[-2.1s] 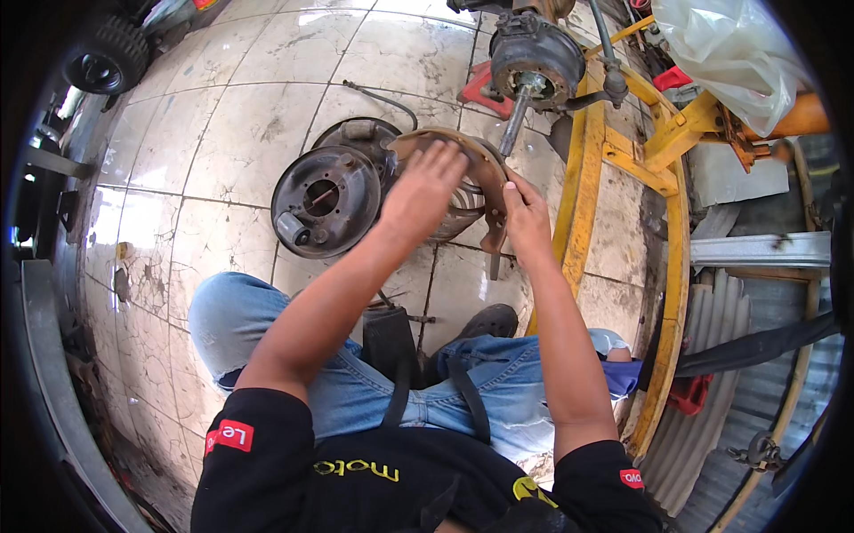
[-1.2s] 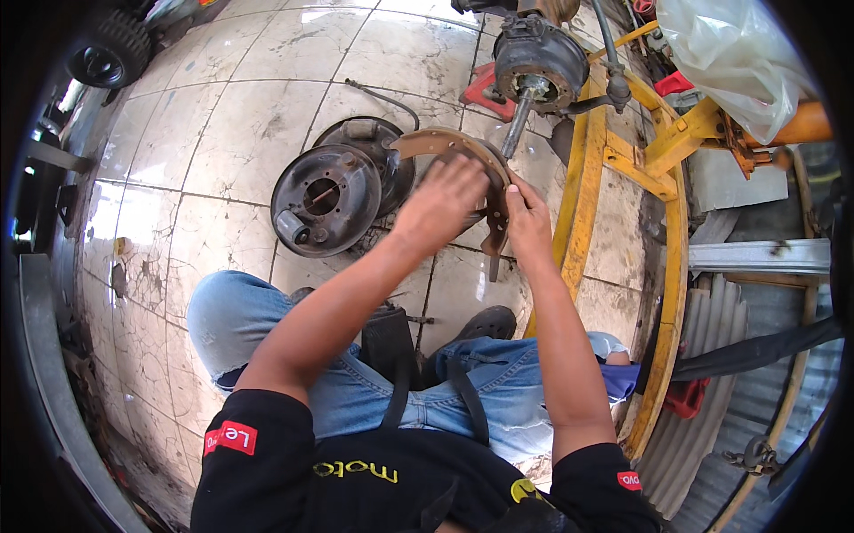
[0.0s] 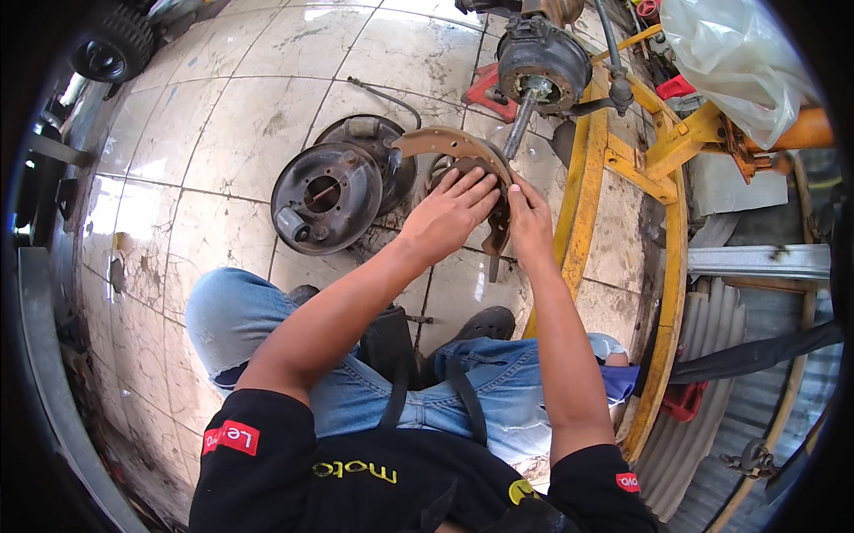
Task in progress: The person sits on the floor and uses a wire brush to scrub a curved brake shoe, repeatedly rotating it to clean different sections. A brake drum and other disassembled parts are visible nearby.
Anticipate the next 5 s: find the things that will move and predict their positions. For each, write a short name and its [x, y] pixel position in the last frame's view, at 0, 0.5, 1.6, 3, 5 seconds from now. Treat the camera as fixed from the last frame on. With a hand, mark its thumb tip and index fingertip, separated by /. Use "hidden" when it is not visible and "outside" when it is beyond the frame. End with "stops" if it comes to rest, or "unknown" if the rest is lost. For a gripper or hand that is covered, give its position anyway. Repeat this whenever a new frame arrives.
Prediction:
dark piece of sandpaper: [474, 172] [438, 145] [457, 154] [455, 154] [464, 175]
left hand: [462, 206]/[488, 184] [438, 186]/[464, 158] [448, 196]/[478, 170] [451, 194]/[475, 168] [458, 218]/[489, 204]

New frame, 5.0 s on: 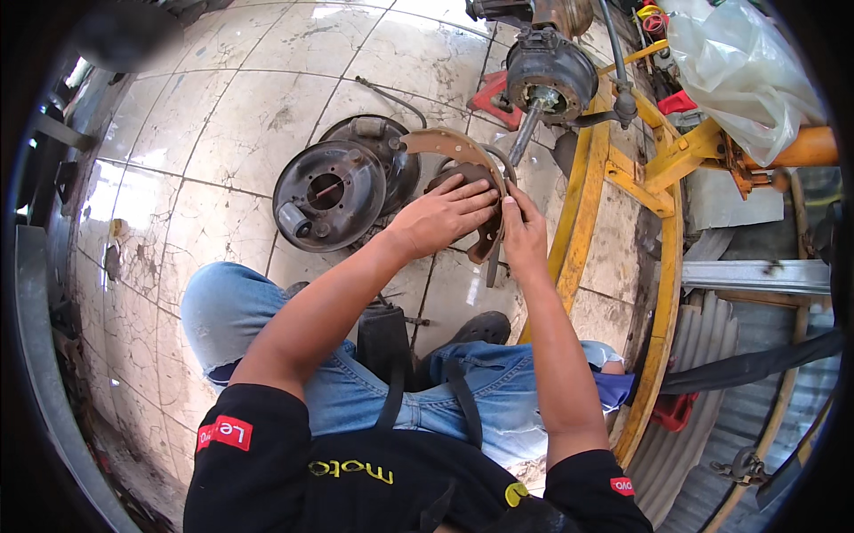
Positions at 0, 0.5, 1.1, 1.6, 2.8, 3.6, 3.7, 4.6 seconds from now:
dark piece of sandpaper: [470, 179] [450, 153] [466, 165] [459, 164] [449, 153] [457, 155] [449, 152] [413, 153]
left hand: [461, 221]/[493, 208] [448, 198]/[480, 182] [458, 210]/[487, 196] [450, 208]/[481, 195] [442, 190]/[474, 165] [446, 192]/[479, 174] [439, 188]/[473, 168] [415, 166]/[417, 144]

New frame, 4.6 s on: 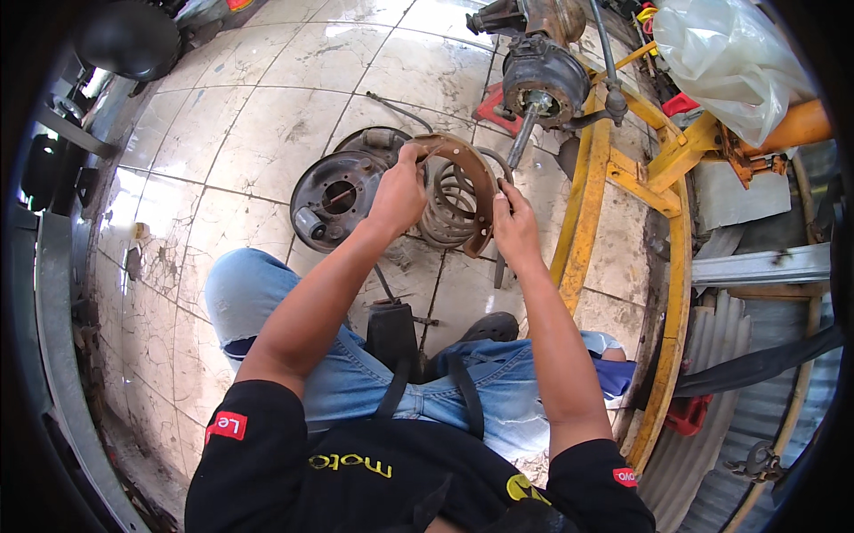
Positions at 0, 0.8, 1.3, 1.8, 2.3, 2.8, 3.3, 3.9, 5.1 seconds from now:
dark piece of sandpaper: [418, 159] [428, 207] [475, 200] [469, 194] [449, 188] [464, 189] [455, 172] [460, 191] [466, 190]
left hand: [419, 171]/[421, 151] [429, 215]/[421, 201] [474, 225]/[475, 205] [468, 205]/[463, 183] [433, 172]/[436, 172] [486, 198]/[442, 180] [479, 178]/[434, 160] [483, 205]/[441, 186] [485, 200]/[453, 179]
right hand: [499, 194]/[502, 182] [501, 189]/[501, 185] [506, 207]/[499, 200] [506, 204]/[498, 197] [504, 206]/[503, 195] [514, 203]/[498, 195] [508, 212]/[505, 199] [479, 230]/[496, 208] [479, 228]/[500, 202]

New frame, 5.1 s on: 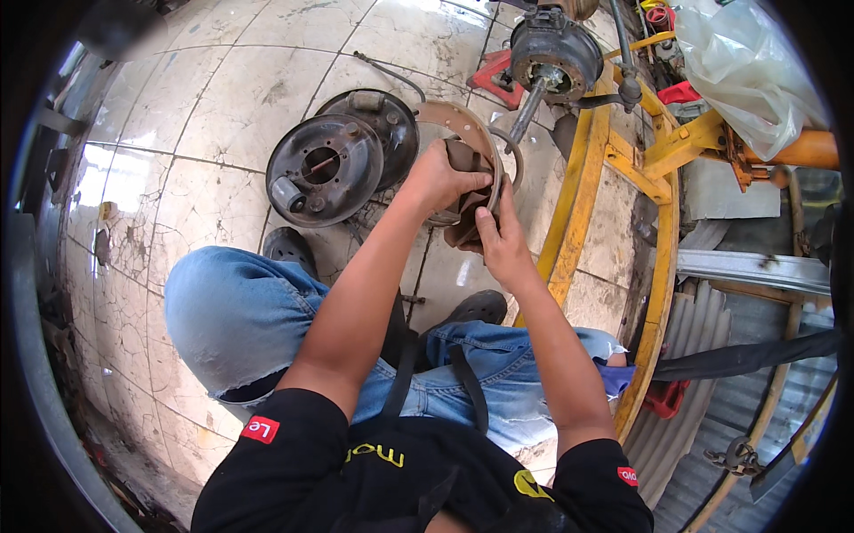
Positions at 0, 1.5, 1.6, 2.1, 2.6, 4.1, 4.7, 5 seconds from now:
dark piece of sandpaper: [466, 163] [464, 164] [451, 144] [460, 144] [439, 130] [461, 157] [454, 146] [456, 148]
left hand: [488, 175]/[451, 149] [485, 185]/[450, 158] [479, 165]/[437, 144] [487, 156]/[450, 136] [466, 131]/[430, 126] [490, 181]/[470, 158] [477, 155]/[444, 136] [483, 163]/[453, 140]

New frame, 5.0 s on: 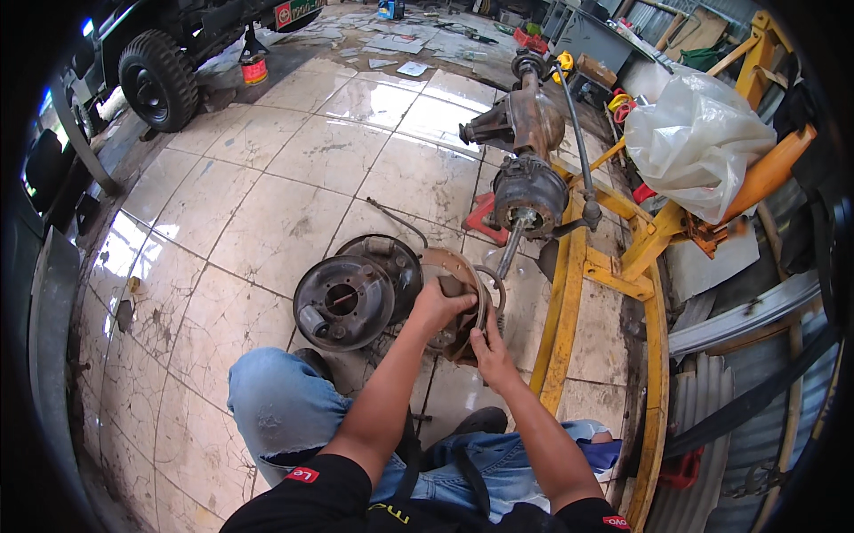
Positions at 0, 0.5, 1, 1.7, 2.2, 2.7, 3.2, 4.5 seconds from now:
rusty curved brake shoe: [474, 277] [474, 277] [475, 276] [471, 274] [472, 278] [478, 272] [475, 271] [457, 267]
dark piece of sandpaper: [454, 288] [451, 285] [450, 281] [456, 292] [437, 290] [452, 317] [458, 323] [459, 341]
left hand: [475, 299]/[451, 281] [473, 295]/[445, 279] [469, 291]/[442, 274] [474, 306]/[448, 290] [452, 285]/[423, 281] [458, 318]/[443, 302] [475, 330]/[446, 314] [474, 345]/[469, 331]
right hand: [474, 329]/[489, 305] [474, 329]/[490, 303] [474, 328]/[490, 304] [477, 327]/[491, 301] [475, 323]/[491, 302] [493, 313]/[500, 305] [495, 306]/[500, 301] [472, 278]/[480, 281]

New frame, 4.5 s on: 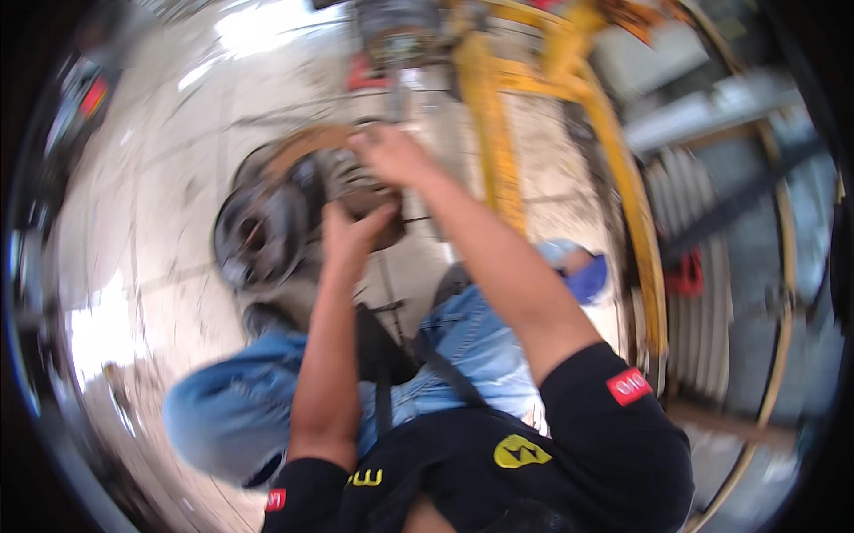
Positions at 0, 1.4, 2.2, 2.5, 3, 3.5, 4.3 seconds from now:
dark piece of sandpaper: [372, 213] [341, 209] [342, 209] [342, 210] [344, 199] [348, 193] [355, 192]
left hand: [389, 210]/[379, 196] [363, 205]/[351, 193] [364, 206]/[355, 195] [364, 206]/[354, 194] [367, 195]/[350, 186] [374, 188]/[357, 180] [385, 189]/[350, 185]
right hand: [353, 138]/[369, 138] [336, 140]/[345, 144] [336, 141]/[343, 142] [336, 141]/[344, 142] [338, 140]/[345, 144] [342, 142]/[349, 146] [355, 145]/[371, 149]

